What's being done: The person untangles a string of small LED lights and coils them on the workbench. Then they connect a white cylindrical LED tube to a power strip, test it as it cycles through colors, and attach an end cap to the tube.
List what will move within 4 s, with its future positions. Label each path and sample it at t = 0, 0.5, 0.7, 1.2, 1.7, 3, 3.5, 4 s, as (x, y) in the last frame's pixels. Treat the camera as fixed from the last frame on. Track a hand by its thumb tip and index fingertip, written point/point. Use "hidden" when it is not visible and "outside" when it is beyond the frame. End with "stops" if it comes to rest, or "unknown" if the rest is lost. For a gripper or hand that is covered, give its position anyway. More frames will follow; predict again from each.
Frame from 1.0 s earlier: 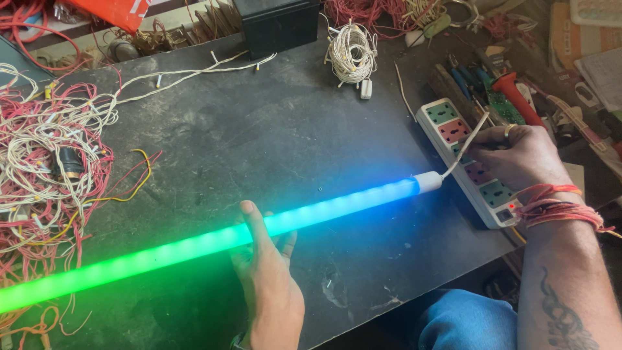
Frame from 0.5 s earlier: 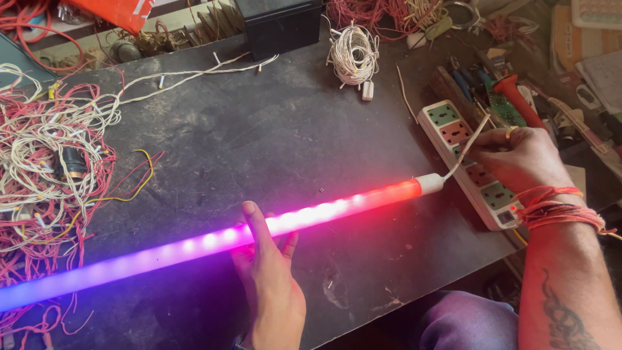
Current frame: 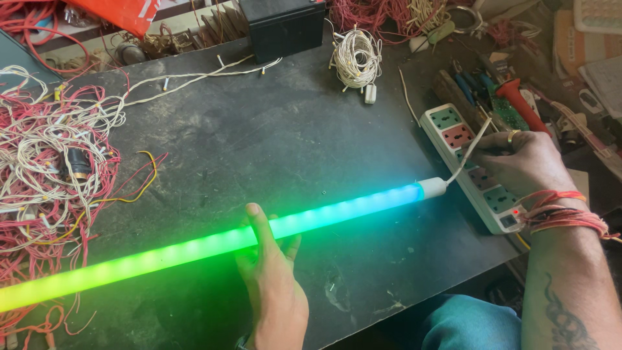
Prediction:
white cylindrical LED tube: (224, 242) (224, 242) (220, 237) (210, 233) (212, 218) (167, 250) (164, 249) (160, 226)
left hand: (252, 212)/(255, 215) (250, 211)/(252, 216) (235, 209)/(238, 215) (174, 217)/(196, 214) (139, 218)/(173, 216) (54, 238)/(134, 279) (51, 242)/(136, 276) (339, 217)/(319, 249)
right hand: (475, 160)/(475, 151) (476, 157)/(473, 151) (480, 147)/(481, 140) (421, 169)/(409, 145) (384, 183)/(371, 177) (364, 191)/(348, 171) (369, 189)/(351, 170) (358, 184)/(348, 167)

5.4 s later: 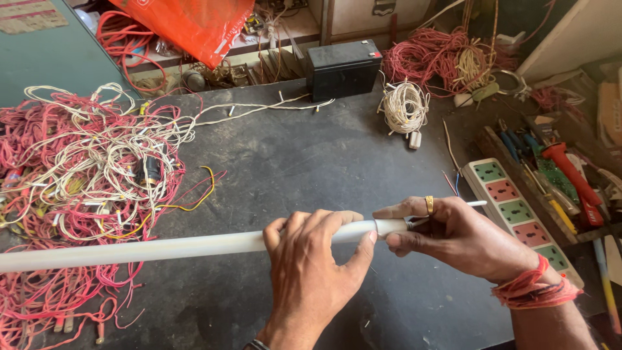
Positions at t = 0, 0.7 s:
right hand: (393, 242)/(386, 227) (396, 235)/(377, 219)

